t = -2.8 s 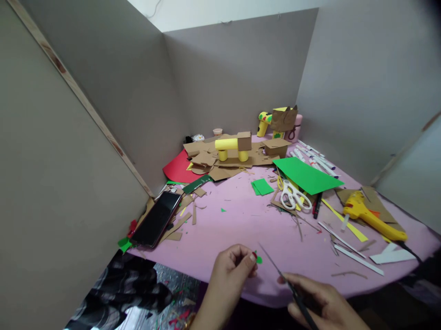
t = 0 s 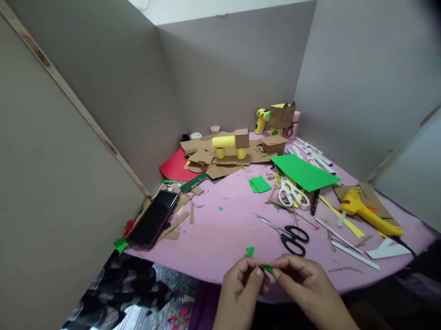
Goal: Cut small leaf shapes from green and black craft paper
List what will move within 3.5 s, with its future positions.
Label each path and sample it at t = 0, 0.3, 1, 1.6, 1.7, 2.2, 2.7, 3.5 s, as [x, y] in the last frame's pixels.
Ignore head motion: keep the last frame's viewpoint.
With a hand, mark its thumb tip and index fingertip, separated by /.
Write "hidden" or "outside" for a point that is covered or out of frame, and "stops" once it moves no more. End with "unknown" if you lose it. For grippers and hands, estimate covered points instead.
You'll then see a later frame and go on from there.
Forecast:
left hand: [264, 267]/[269, 274] [269, 270]/[268, 262] [263, 268]/[263, 265] [266, 271]/[267, 281] [263, 266]/[264, 285] [265, 268]/[261, 287] [287, 290]/[291, 282] [262, 272]/[264, 284]
right hand: [269, 271]/[265, 277] [272, 272]/[265, 277] [268, 273]/[261, 279] [266, 265]/[271, 277] [266, 265]/[269, 277] [266, 271]/[272, 286] [269, 272]/[280, 290] [269, 267]/[276, 283]

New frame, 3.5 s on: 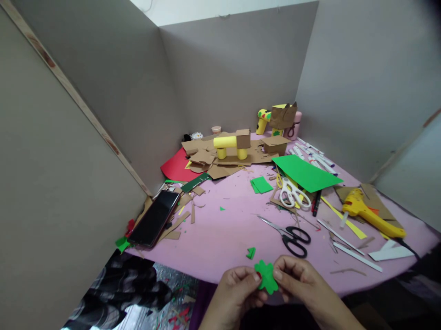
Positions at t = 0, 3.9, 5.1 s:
small green paper cutout: [266, 277] [275, 223] [280, 248]
left hand: [263, 272]/[266, 285] [277, 225]/[274, 222] [279, 246]/[279, 247]
right hand: [270, 268]/[277, 284] [278, 225]/[275, 232] [281, 244]/[282, 261]

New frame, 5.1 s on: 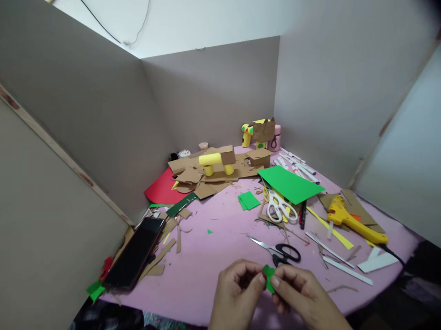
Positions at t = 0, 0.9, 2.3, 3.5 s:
small green paper cutout: [269, 278] [266, 284] [261, 282] [258, 278]
left hand: [267, 276]/[268, 276] [260, 290]/[271, 283] [256, 289]/[263, 291] [258, 277]/[258, 296]
right hand: [268, 275]/[272, 293] [261, 275]/[272, 303] [260, 277]/[266, 295] [258, 287]/[257, 286]

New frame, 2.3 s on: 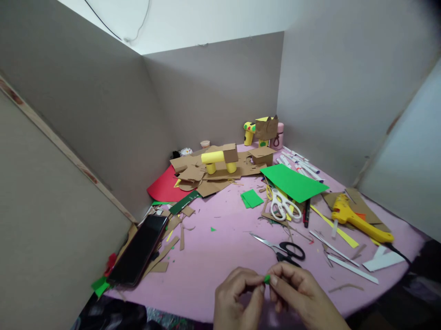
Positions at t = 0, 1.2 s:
left hand: [261, 286]/[268, 288] [263, 274]/[262, 293]
right hand: [266, 275]/[271, 292] [264, 284]/[262, 283]

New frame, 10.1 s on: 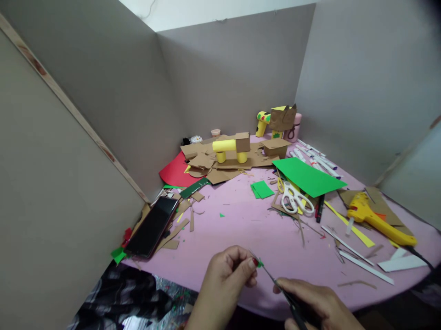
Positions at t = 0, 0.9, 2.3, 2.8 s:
small green paper cutout: [259, 263] [257, 257] [274, 273] [273, 268]
left hand: [256, 258]/[256, 272] [258, 252]/[256, 264] [275, 274]/[274, 287] [275, 270]/[273, 282]

